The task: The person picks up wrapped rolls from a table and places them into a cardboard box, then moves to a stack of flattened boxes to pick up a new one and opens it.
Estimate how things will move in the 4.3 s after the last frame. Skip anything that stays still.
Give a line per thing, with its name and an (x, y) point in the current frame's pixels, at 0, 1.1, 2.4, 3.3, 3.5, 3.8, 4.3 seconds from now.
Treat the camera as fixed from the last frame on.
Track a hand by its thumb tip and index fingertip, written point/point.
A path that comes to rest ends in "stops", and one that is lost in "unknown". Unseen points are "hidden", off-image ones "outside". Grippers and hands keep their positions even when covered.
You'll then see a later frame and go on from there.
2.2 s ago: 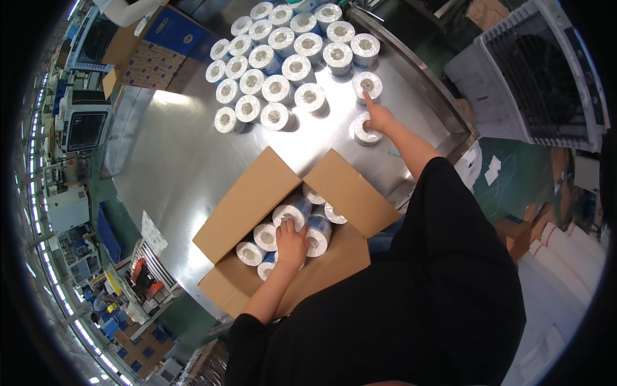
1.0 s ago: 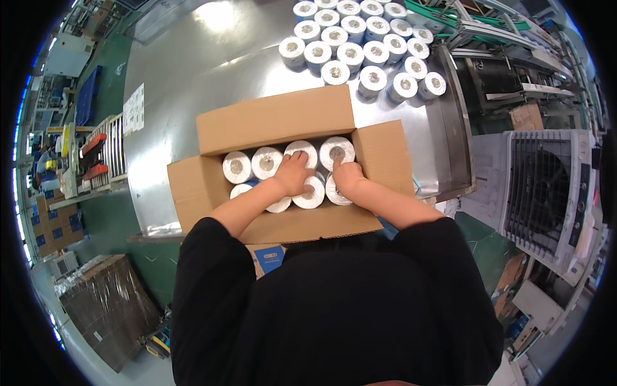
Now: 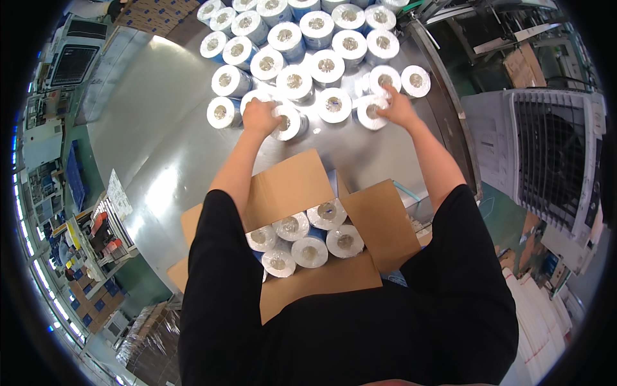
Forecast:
cardboard box: (301, 236) (301, 236) (301, 236) (273, 253) (275, 253) (272, 243) (247, 272)
pair of wrapped rolls: (272, 113) (229, 286) (232, 288) (232, 288) hidden hidden hidden
pair of wrapped rolls: (379, 96) (258, 277) (258, 298) (258, 298) (258, 298) (258, 298) hidden
pair of wrapped rolls: (331, 87) (331, 87) (215, 287) (271, 359) (271, 359) (271, 359) hidden
pair of wrapped rolls: hidden (378, 120) (412, 110) (342, 220) hidden hidden hidden
left hand: (281, 118)/(274, 107) (240, 285)/(238, 272) (197, 246)/(206, 218) (208, 282)/(189, 282) (265, 296)/(260, 284) (249, 234)/(234, 226) (332, 264)/(294, 246)
right hand: (378, 112)/(384, 86) (279, 280)/(258, 253) (429, 143)/(447, 99) (390, 197)/(401, 194) (318, 230)/(327, 228) (350, 217)/(366, 182) (319, 230)/(318, 206)

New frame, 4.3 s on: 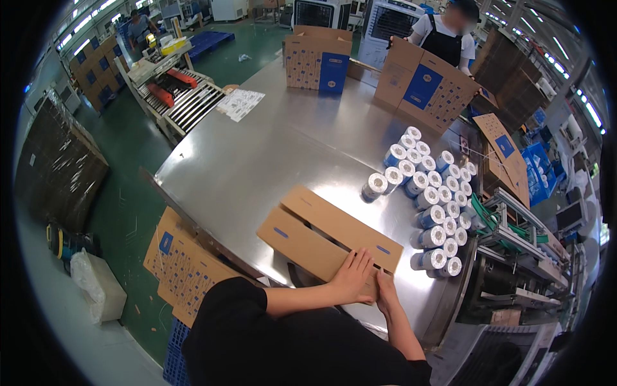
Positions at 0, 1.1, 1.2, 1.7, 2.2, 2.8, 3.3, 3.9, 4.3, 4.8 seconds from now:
cardboard box: (330, 241) hidden hidden hidden (236, 127) stops
cardboard box: (193, 275) (193, 275) (193, 275) (231, 312) (202, 322) (312, 245) (361, 306) (364, 270) (368, 253) (358, 250)
left hand: (373, 291)/(370, 260) (292, 337)/(293, 338) (291, 334)/(293, 335) (277, 309)/(283, 308) (218, 322)/(221, 317) (348, 340)/(352, 335) (314, 253)/(315, 232) (310, 185)/(302, 177) (319, 279)/(309, 268) (335, 240)/(316, 236)
right hand: (380, 270)/(379, 263) (343, 321)/(350, 307) (345, 321)/(352, 307) (349, 319)/(357, 306) (335, 316)/(344, 303) (392, 322)/(391, 311) (419, 325)/(425, 317) (415, 319)/(408, 320) (371, 280)/(371, 282) (388, 297)/(388, 297)

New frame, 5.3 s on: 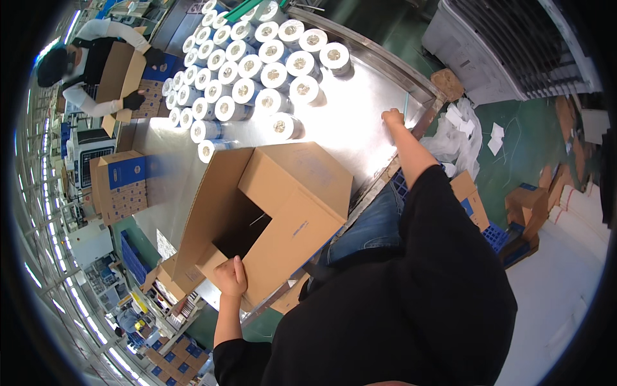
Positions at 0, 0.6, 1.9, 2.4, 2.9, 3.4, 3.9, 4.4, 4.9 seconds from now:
cardboard box: (265, 217) (272, 215) (306, 185) (300, 180) (312, 205) (320, 217) (291, 206) stops
pair of wrapped rolls: hidden hidden hidden hidden (268, 127) (268, 127) (276, 127) (181, 162) (290, 229)
pair of wrapped rolls: hidden hidden hidden hidden (305, 82) (305, 82) (311, 84) (308, 41) (301, 207)
left hand: (237, 257)/(239, 272) (191, 228)/(193, 222) (249, 243)/(249, 239) (248, 226)/(243, 230) (232, 218)/(202, 215) (296, 166)/(296, 173) (289, 138)/(288, 129) (181, 180)/(178, 168) (293, 231)/(290, 226)
right hand: (378, 114)/(383, 109) (302, 204)/(305, 135) (250, 252)/(249, 240) (375, 84)/(373, 62) (367, 142)/(361, 130) (362, 157)/(359, 143) (320, 98)/(321, 71) (332, 49)/(326, 24) (319, 214)/(301, 198)

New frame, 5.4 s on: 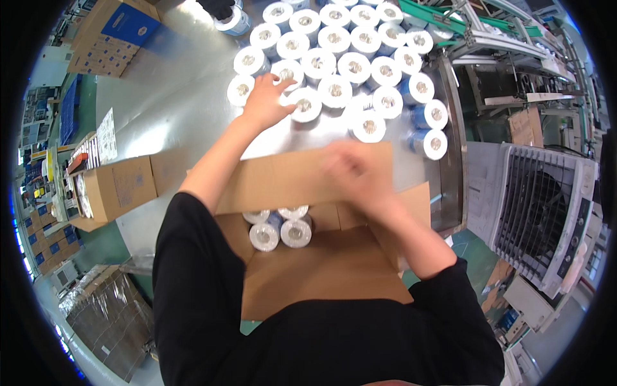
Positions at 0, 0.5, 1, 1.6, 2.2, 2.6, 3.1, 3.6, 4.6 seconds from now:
pair of wrapped rolls: (295, 90) (285, 95) (356, 235) (311, 218) stops
pair of wrapped rolls: (378, 114) (377, 116) (454, 106) (342, 214) stops
pair of wrapped rolls: (327, 77) (327, 77) (327, 77) (327, 77) (340, 86) (325, 78) (236, 228) stops
pair of wrapped rolls: (432, 129) (432, 129) (432, 129) (432, 129) (435, 138) (429, 135) (431, 163) (270, 223) hidden
pair of wrapped rolls: hidden hidden hidden hidden hidden hidden hidden (415, 97) (425, 110)
left hand: (294, 110)/(293, 90) (285, 96)/(280, 84) (332, 229)/(335, 220) (320, 238)/(323, 223) (335, 100)/(346, 89) (300, 78)/(302, 63) (240, 236)/(242, 229) (234, 141)/(237, 125) (221, 192)/(233, 174)
right hand: (333, 166)/(332, 153) (373, 128)/(386, 108) (461, 148)/(484, 110) (339, 238)/(338, 215) (432, 150)/(449, 140) (426, 146)/(439, 128) (435, 222)/(457, 186) (275, 236)/(268, 212) (423, 119)/(431, 103)

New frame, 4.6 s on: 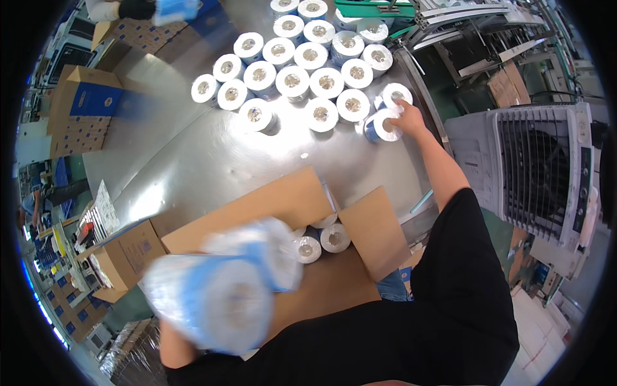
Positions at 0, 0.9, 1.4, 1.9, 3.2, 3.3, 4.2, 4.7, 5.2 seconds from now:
cardboard box: (299, 251) (299, 251) (299, 251) (299, 251) (299, 251) (299, 251) (299, 251) (299, 251) (287, 238)
pair of wrapped rolls: (227, 285) (294, 257) (310, 256) (310, 256) (310, 256) (310, 256) hidden hidden hidden
pair of wrapped rolls: (390, 111) (331, 246) (346, 245) (346, 245) (346, 245) (346, 245) hidden hidden hidden
pair of wrapped rolls: (324, 99) (324, 99) (321, 103) (319, 118) hidden hidden (229, 292) stops
pair of wrapped rolls: (355, 90) (355, 90) (355, 97) (384, 126) (265, 280) stops
pair of wrapped rolls: hidden hidden (243, 104) (243, 104) (242, 106) (245, 106) (296, 317) (294, 340) outside
pair of wrapped rolls: hidden hidden hidden (348, 67) (331, 84) (330, 86) (359, 270) (346, 258) (349, 237)
left hand: (211, 261)/(216, 242) (301, 266)/(305, 253) (317, 118)/(331, 107) (299, 128)/(299, 111) (255, 122)/(249, 102) (257, 119)/(251, 103) (311, 272)/(309, 262) (311, 272)/(316, 255) (225, 303)/(212, 296)
right hand: (393, 119)/(398, 99) (341, 256)/(334, 228) (363, 116)/(368, 89) (388, 140)/(392, 112) (337, 95)/(347, 68) (331, 97)/(339, 71) (386, 282)/(371, 250) (357, 269)/(352, 250) (387, 225)/(396, 218)

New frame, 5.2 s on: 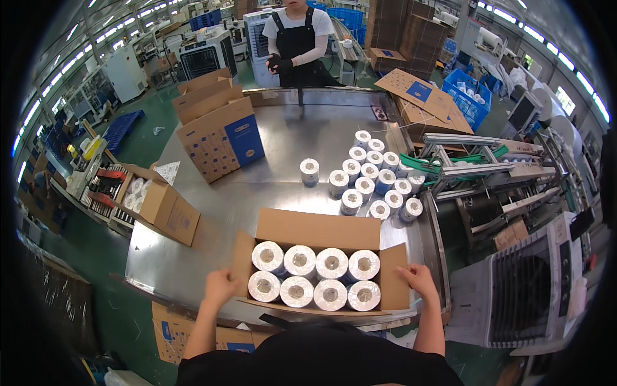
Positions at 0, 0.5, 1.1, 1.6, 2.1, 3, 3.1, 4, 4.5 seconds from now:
cardboard box: (318, 270) (321, 259) (239, 277) (149, 253) (156, 252) stops
cardboard box: (198, 338) (198, 338) (198, 338) (198, 338) (198, 338) (239, 361) (239, 362) outside (150, 351)
left hand: (245, 282)/(234, 274) (315, 237)/(309, 224) (297, 298)/(278, 272) (181, 262)/(166, 241) (265, 364)/(266, 365) (290, 330)/(284, 321) (290, 330)/(283, 322) (212, 381)/(207, 375) unknown
right hand: (394, 273)/(400, 276) (368, 281)/(382, 263) (292, 291)/(294, 274) (327, 322)/(332, 310) (356, 330)/(353, 323) (363, 322)/(360, 314) (362, 322)/(360, 314) (345, 325)/(344, 305) (298, 359)/(296, 333)

